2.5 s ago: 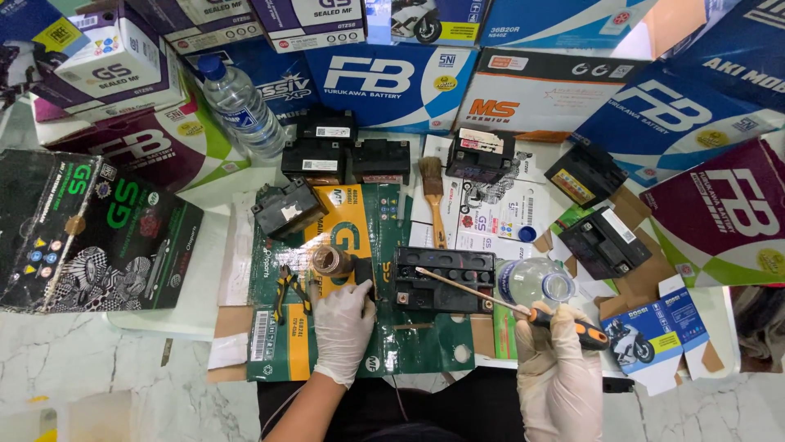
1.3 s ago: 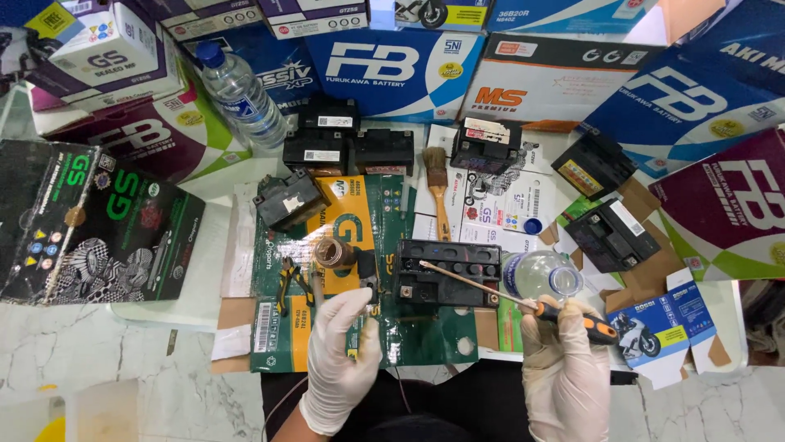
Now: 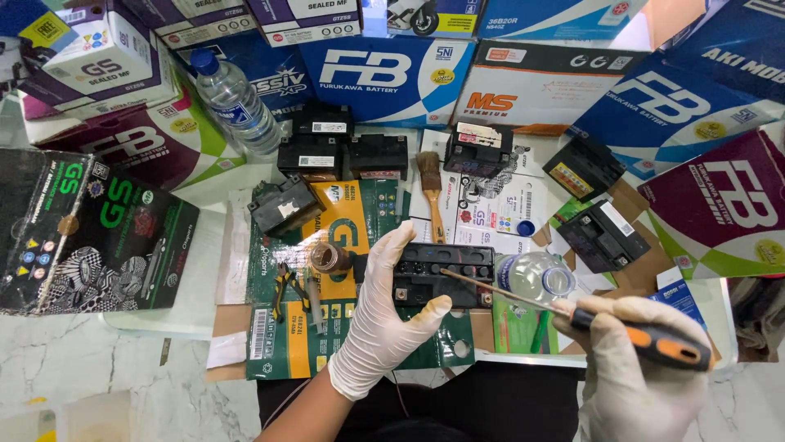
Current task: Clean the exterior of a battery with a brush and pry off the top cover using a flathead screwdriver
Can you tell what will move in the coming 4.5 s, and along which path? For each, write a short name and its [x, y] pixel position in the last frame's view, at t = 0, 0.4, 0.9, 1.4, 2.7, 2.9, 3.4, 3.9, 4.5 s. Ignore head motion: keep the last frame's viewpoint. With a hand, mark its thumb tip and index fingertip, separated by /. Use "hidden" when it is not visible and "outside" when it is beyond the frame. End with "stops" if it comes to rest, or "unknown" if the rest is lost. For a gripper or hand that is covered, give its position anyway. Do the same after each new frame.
flathead screwdriver with orange and black handle: [567, 313] [559, 314] [544, 314] [535, 311] [534, 330] stops
small black rubber cap: [434, 269] [434, 269] [436, 266] [431, 271] [358, 298] [359, 293] [357, 288] hidden hidden
left hand: [448, 304]/[407, 226] [447, 305]/[406, 226] [454, 312]/[430, 264] [447, 306]/[428, 261] [356, 308]/[350, 296] [355, 301]/[350, 290] [354, 295]/[349, 285] stops
right hand: [600, 320]/[636, 311] [609, 322]/[618, 309] [596, 324]/[598, 319] [585, 319]/[583, 309] [590, 336]/[597, 322] [589, 336]/[595, 323] [587, 334]/[594, 321] [585, 334]/[593, 322] [592, 336]/[599, 325]

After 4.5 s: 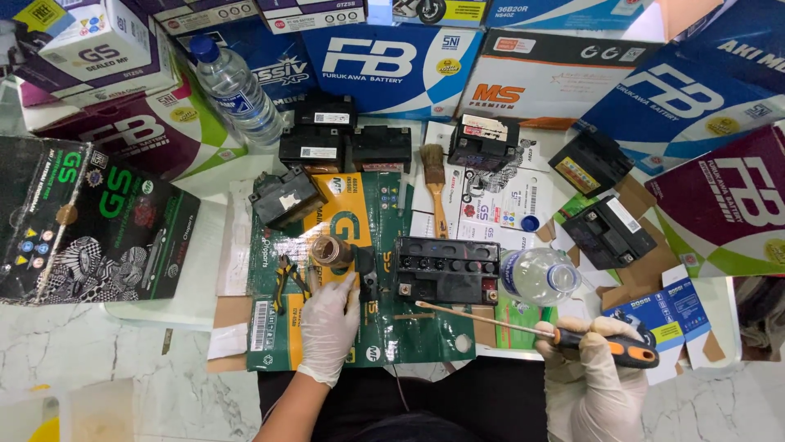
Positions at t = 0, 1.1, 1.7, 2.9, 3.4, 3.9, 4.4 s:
flathead screwdriver with orange and black handle: [542, 333] [572, 340] [577, 312] [553, 315] stops
small black rubber cap: [448, 264] [448, 264] [452, 267] [405, 277] [375, 300] [375, 294] [375, 290]
left hand: [354, 293]/[351, 275] [459, 297]/[433, 230] [458, 300]/[454, 263] [416, 286]/[407, 272] [376, 309]/[370, 295] [375, 298]/[373, 288] [375, 295]/[371, 284]
right hand: [600, 338]/[607, 326] [605, 355]/[615, 345] [636, 320]/[640, 310] [607, 321]/[616, 311] stops

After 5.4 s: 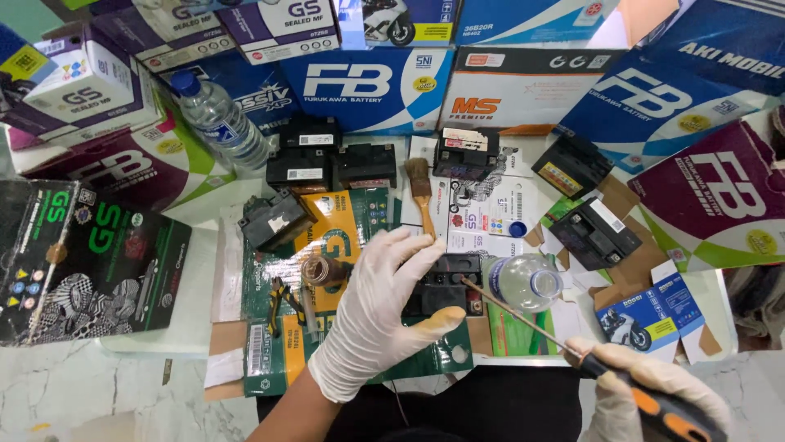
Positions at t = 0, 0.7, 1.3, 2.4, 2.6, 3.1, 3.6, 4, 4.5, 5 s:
flathead screwdriver with orange and black handle: [574, 354] [585, 319] [573, 315] [571, 321] [565, 317] [547, 315] stops
small black rubber cap: [457, 279] [460, 277] [458, 278] [453, 274] [450, 270] [436, 281] [365, 292] [360, 313] stops
left hand: [465, 319]/[442, 243] [459, 320]/[453, 276] [457, 322]/[453, 279] [460, 320]/[452, 272] [460, 320]/[452, 270] [438, 298]/[431, 277] [366, 303]/[358, 284] [356, 322]/[352, 309] stops
right hand: [612, 388]/[640, 371] [642, 325]/[654, 317] [630, 319]/[634, 312] [626, 327]/[636, 319] [619, 322]/[627, 315] [602, 316]/[603, 304] [599, 316]/[605, 304] [593, 315]/[601, 302] stops

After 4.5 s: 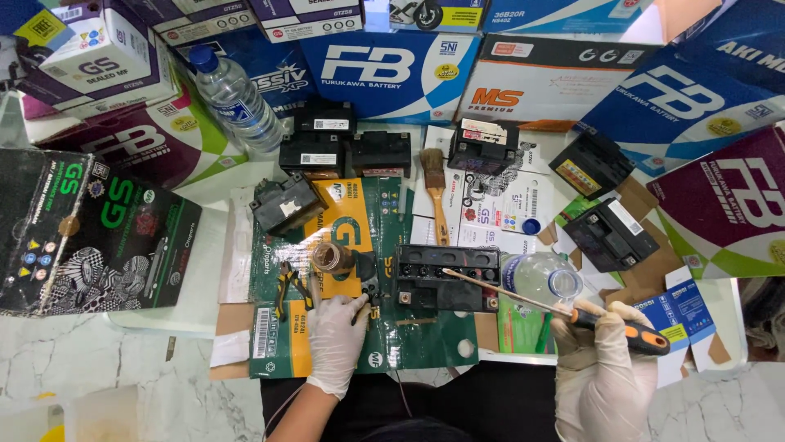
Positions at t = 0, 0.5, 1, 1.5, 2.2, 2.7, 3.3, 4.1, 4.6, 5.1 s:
flathead screwdriver with orange and black handle: [561, 313] [561, 314] [560, 315] [558, 315] [559, 315] [559, 315] [559, 316] [563, 316] [605, 355] [602, 372]
left hand: [367, 308]/[363, 298] [367, 307]/[365, 295] [367, 309]/[364, 296] [366, 310]/[361, 299] [365, 307]/[362, 296] [364, 310]/[362, 295] [366, 310]/[363, 296] [380, 332]/[376, 306] [473, 306]/[455, 243] [477, 306]/[459, 243]
right hand: [614, 319]/[620, 310] [614, 320]/[621, 309] [613, 321]/[620, 309] [611, 322]/[619, 311] [611, 321]/[622, 310] [611, 321]/[621, 309] [613, 320]/[623, 310] [616, 322]/[626, 311] [680, 374]/[694, 350] [638, 408]/[622, 369]

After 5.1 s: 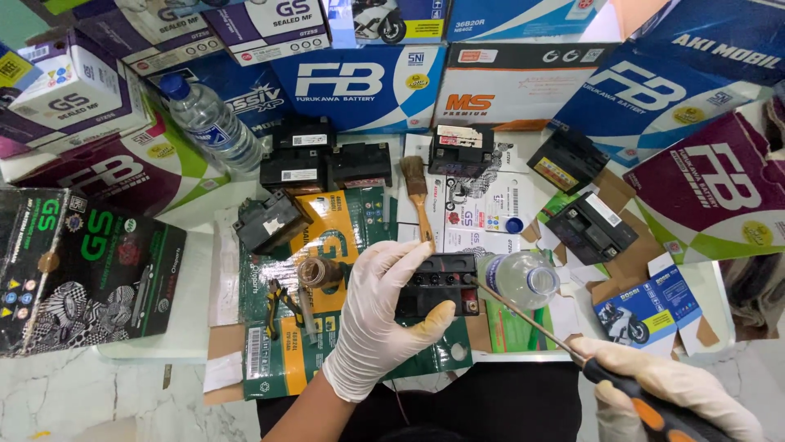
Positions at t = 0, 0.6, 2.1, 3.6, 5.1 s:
flathead screwdriver with orange and black handle: [581, 363] [589, 326] [591, 352] [564, 327] [555, 312]
small black rubber cap: [466, 279] [466, 279] [470, 275] [439, 284] [352, 306]
left hand: [452, 307]/[429, 246] [450, 311]/[440, 257] [450, 310]/[466, 275] [434, 300]/[432, 280] [349, 310]/[343, 306]
right hand: [618, 396]/[600, 358] [618, 337]/[647, 318] [625, 375]/[610, 351] [625, 334]/[636, 322] [609, 311]/[620, 305]

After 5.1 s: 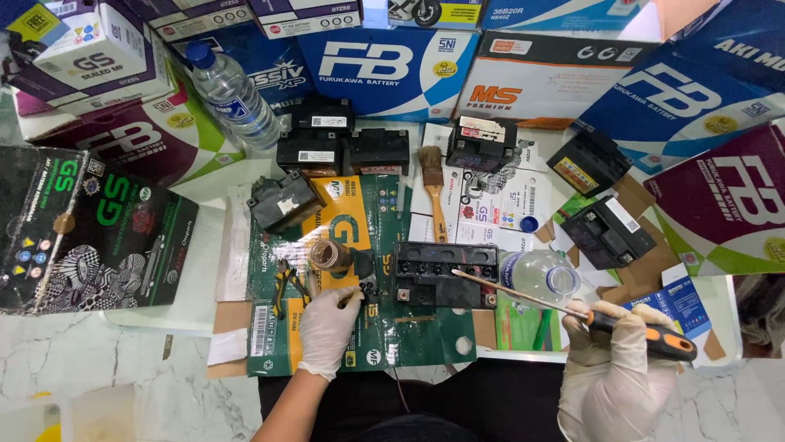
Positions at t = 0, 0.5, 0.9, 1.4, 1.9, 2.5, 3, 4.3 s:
flathead screwdriver with orange and black handle: [577, 314] [576, 315] [577, 317] [577, 317] [577, 316] [630, 329] [644, 315] hidden
left hand: [359, 297]/[353, 292] [361, 296]/[352, 293] [360, 294]/[351, 292] [359, 294]/[354, 292] [351, 292]/[347, 288] [422, 324]/[362, 241] [391, 344]/[359, 283] [325, 331]/[326, 305]
right hand: [636, 317]/[647, 311] [635, 319]/[646, 312] [630, 318]/[647, 313] [632, 318]/[649, 314] [633, 319]/[650, 314] [696, 335]/[714, 333] [619, 306]/[638, 300] [559, 295]/[562, 273]

